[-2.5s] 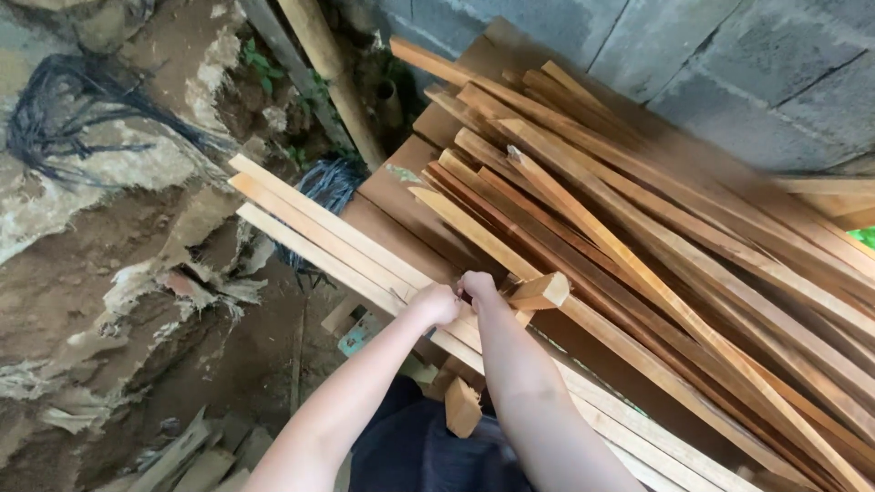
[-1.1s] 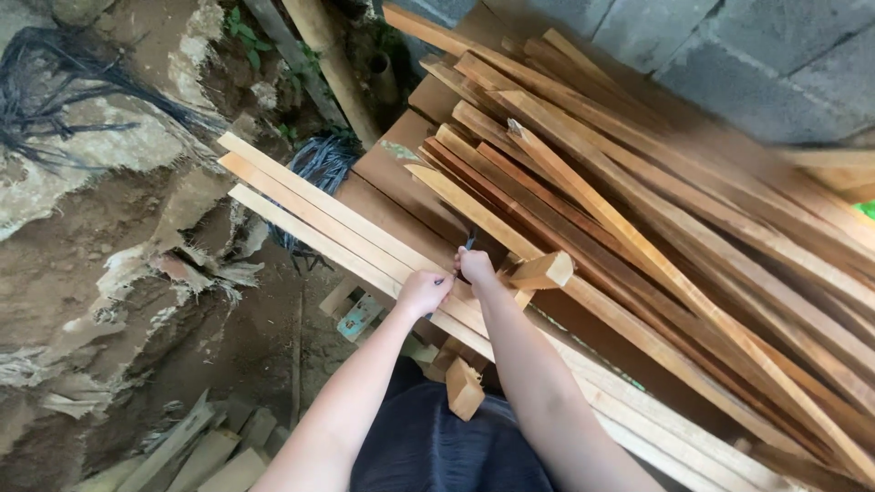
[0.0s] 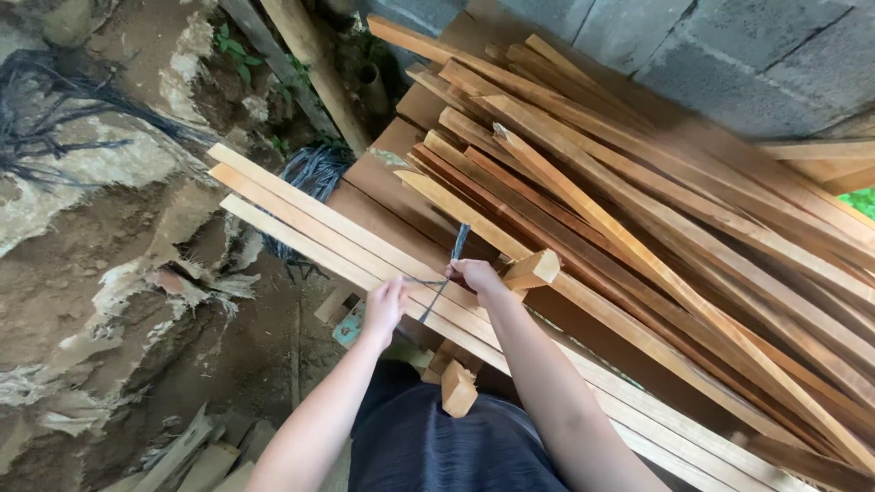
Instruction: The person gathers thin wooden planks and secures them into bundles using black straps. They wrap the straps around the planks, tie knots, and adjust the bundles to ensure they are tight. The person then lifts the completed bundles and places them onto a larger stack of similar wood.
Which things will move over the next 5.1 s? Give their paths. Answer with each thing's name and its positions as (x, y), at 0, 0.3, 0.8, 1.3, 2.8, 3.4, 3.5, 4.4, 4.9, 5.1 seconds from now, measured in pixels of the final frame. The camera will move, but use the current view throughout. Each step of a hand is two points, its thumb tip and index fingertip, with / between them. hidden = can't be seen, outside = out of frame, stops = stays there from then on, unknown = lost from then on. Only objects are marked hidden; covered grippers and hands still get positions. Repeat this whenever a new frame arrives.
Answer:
bundle of pale wooden planks: (547, 365) (550, 360) (550, 360) (550, 360) (550, 360) (550, 360) (550, 360) (550, 360) (547, 350) (544, 347)
black tying strap: (446, 280) (452, 280) (446, 279) (451, 272) (449, 274) (450, 272) (448, 274) (457, 275) (459, 264) (458, 257)
left hand: (401, 277)/(409, 285) (430, 318)/(427, 342) (385, 263)/(383, 272) (449, 215)/(442, 200) (447, 265)/(446, 265) (445, 266)/(443, 266) (445, 267)/(444, 266) (443, 227)/(432, 223) (459, 267)/(454, 265) (461, 262)/(460, 261)
right hand: (451, 259)/(447, 265) (455, 257)/(453, 263) (448, 254)/(454, 249) (447, 256)/(445, 268) (455, 272)/(453, 270) (452, 274)/(461, 274) (455, 274)/(466, 280) (455, 256)/(450, 263) (459, 240)/(450, 246) (457, 239)/(450, 247)

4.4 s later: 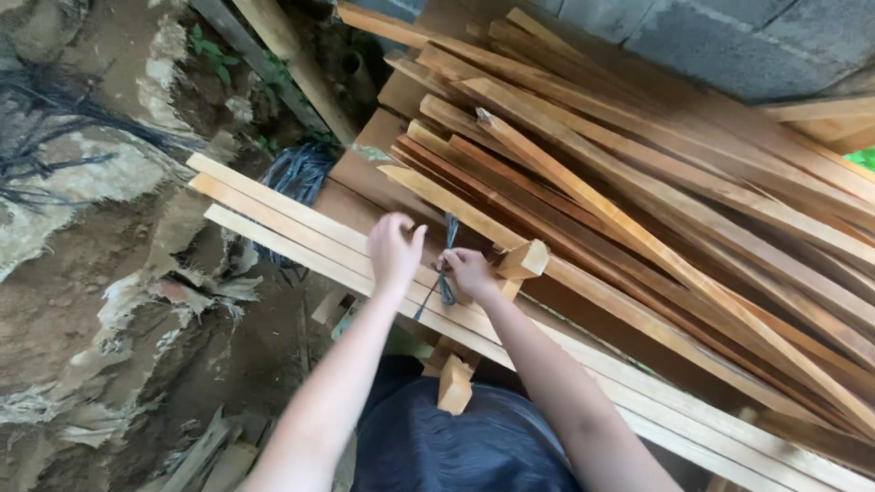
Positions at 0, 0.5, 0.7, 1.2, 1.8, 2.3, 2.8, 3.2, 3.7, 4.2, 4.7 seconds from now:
bundle of pale wooden planks: (540, 355) (538, 347) (535, 344) (533, 341) (539, 338) (542, 340) (544, 342) (543, 347) (538, 346) (540, 335) (540, 335)
black tying strap: (443, 273) (444, 262) (443, 256) (445, 251) (441, 266) (441, 273) (441, 277) (443, 273) (439, 283) (430, 258) (430, 258)
left hand: (423, 226)/(411, 224) (445, 264)/(439, 262) (446, 259)/(446, 258) (445, 259)/(443, 262) (401, 277)/(357, 275) (398, 275)/(407, 273) (403, 271)/(407, 282) (402, 265)/(388, 283) (399, 274)/(390, 288) (363, 271)/(360, 272) (276, 243)/(275, 242)
right hand: (440, 253)/(436, 261) (444, 236)/(435, 244) (441, 235)/(434, 244) (445, 231)/(437, 238) (425, 243)/(434, 259) (405, 270)/(439, 273) (408, 271)/(435, 276) (420, 262)/(436, 251) (427, 266)/(439, 264) (361, 268)/(371, 260) (290, 254)/(298, 256)

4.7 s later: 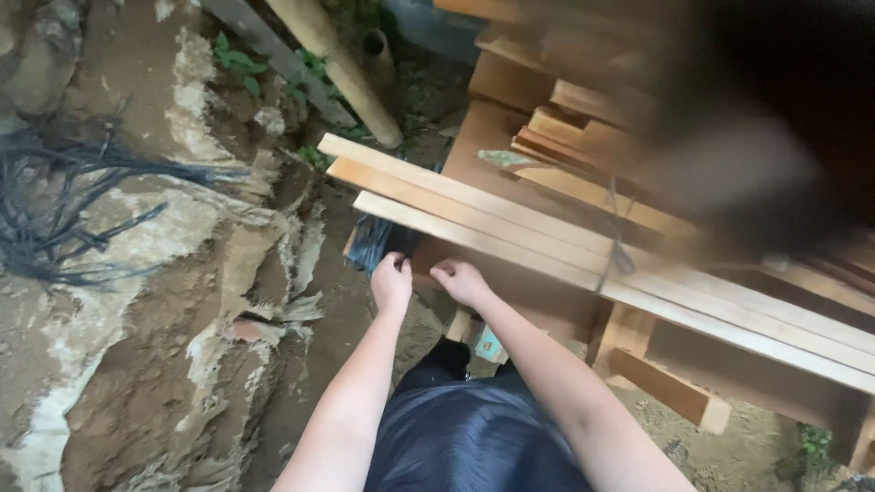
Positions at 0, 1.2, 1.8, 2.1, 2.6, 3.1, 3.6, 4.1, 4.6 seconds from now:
bundle of pale wooden planks: (704, 303) (704, 303) (704, 303) (704, 303) (704, 303) (704, 303) (712, 308) (716, 308) (653, 283)
black tying strap: hidden hidden hidden (425, 264) (540, 300) (647, 287) (722, 330) (755, 342) (772, 354)
left hand: (407, 262)/(403, 260) (426, 263)/(423, 261) (423, 260)/(420, 257) (432, 275)/(426, 265) (427, 273)/(423, 264) (603, 296)/(602, 293) (632, 317)/(623, 281) (707, 329)/(662, 294) (812, 384)/(824, 313)
right hand: (432, 272)/(434, 272) (436, 248)/(446, 248) (439, 265)/(440, 247) (431, 233)/(428, 252) (520, 250)/(519, 264) (689, 294)/(678, 292) (816, 349)/(801, 344) (828, 357)/(806, 348) (788, 371)/(761, 380)

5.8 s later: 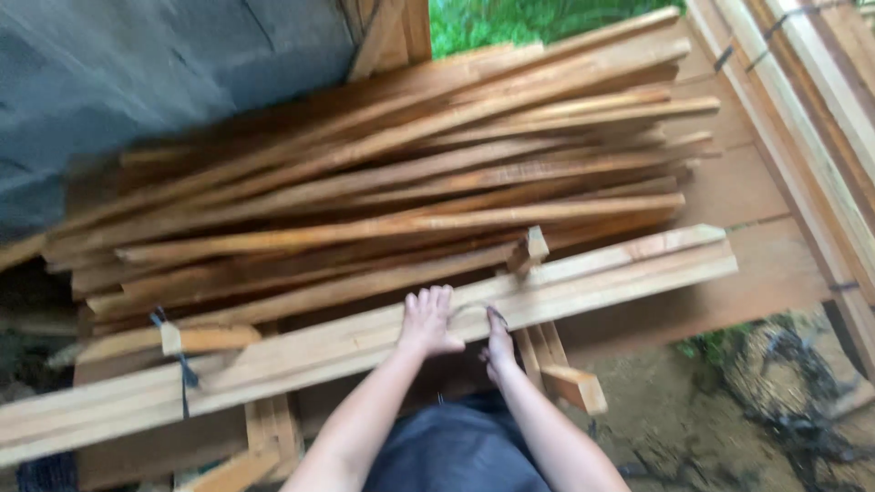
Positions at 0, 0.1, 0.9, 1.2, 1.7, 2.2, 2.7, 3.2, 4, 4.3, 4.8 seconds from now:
bundle of pale wooden planks: (342, 343) (344, 348) (353, 344) (343, 342) (337, 353) (341, 351) (342, 353) (351, 366) (334, 352) stops
black tying strap: (485, 309) (487, 310) (505, 303) (498, 293) (467, 317) (436, 369) (471, 352) (470, 320) (468, 263) (462, 268) (481, 307)
left hand: (462, 348)/(446, 290) (465, 344)/(448, 293) (479, 297)/(455, 306) (465, 290)/(462, 286) (455, 312)/(456, 311) (441, 314)/(438, 313) (458, 293)/(449, 299) (488, 293)/(466, 304) (471, 271)/(472, 280) (468, 274)/(463, 283) (457, 267)/(453, 278)
right hand: (488, 306)/(488, 320) (487, 302)/(486, 319) (496, 301)/(488, 323) (487, 305)/(487, 326) (459, 329)/(489, 290) (476, 377)/(475, 380) (470, 336)/(472, 327) (511, 335)/(491, 326) (476, 347)/(472, 360) (476, 320)/(470, 328) (484, 275)/(468, 264)

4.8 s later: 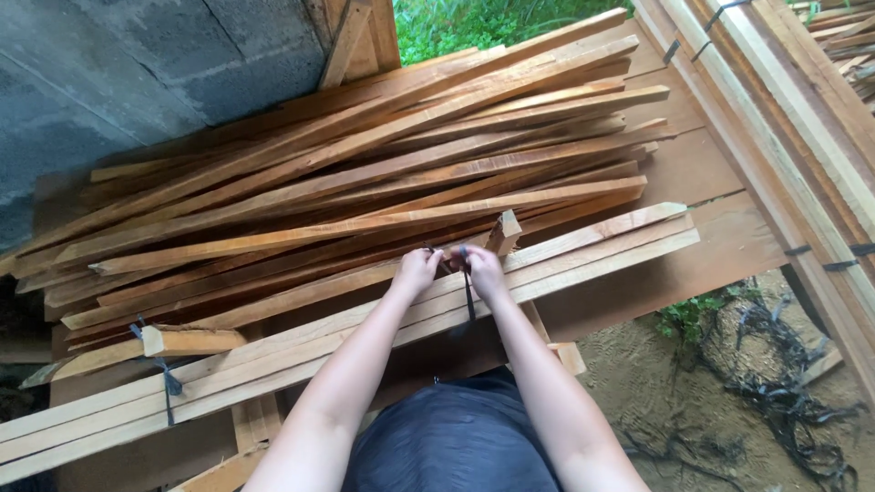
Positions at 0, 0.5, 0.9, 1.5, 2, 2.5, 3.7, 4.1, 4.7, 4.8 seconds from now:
black tying strap: (468, 290) (447, 265) (445, 255) (428, 252) (442, 260) (448, 265) (442, 266) (446, 266) (450, 283) (448, 285)
left hand: (442, 253)/(439, 265) (450, 251)/(450, 264) (437, 243)/(440, 253) (460, 261)/(453, 272) (451, 261)/(451, 273) (453, 270)/(452, 275) (444, 268)/(445, 278) (438, 259)/(448, 271) (438, 278)/(436, 283) (441, 280)/(442, 287)
right hand: (468, 258)/(452, 249) (458, 247)/(453, 230) (454, 273)/(453, 271) (455, 270)/(453, 278) (454, 267)/(450, 271) (456, 265)/(451, 267) (450, 274)/(445, 267) (450, 268)/(446, 275) (458, 293)/(460, 302) (457, 294)/(460, 303)

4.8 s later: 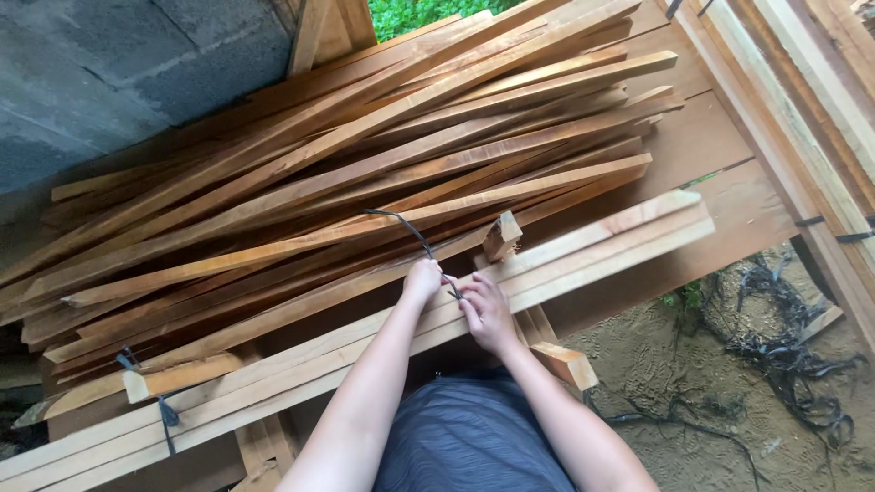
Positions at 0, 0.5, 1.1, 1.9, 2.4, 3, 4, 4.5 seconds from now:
bundle of pale wooden planks: (328, 357) (338, 363) (345, 367) (331, 372) (333, 365) (322, 369) stops
black tying strap: (448, 284) (455, 295) (463, 294) (457, 295) (455, 288) (445, 278) (457, 284) (455, 279)
left hand: (440, 276)/(442, 282) (443, 267)/(453, 273) (468, 275)/(470, 289) (449, 269)/(455, 277) (444, 262)/(454, 273) (442, 255)/(444, 267) (452, 283)/(451, 278) (448, 282)/(449, 280)
right hand: (459, 300)/(462, 309) (463, 308)/(466, 316) (465, 316)/(466, 317) (465, 304)/(466, 315) (462, 303)/(462, 310) (445, 283)/(445, 284) (454, 276)/(455, 275) (453, 281)/(451, 281)

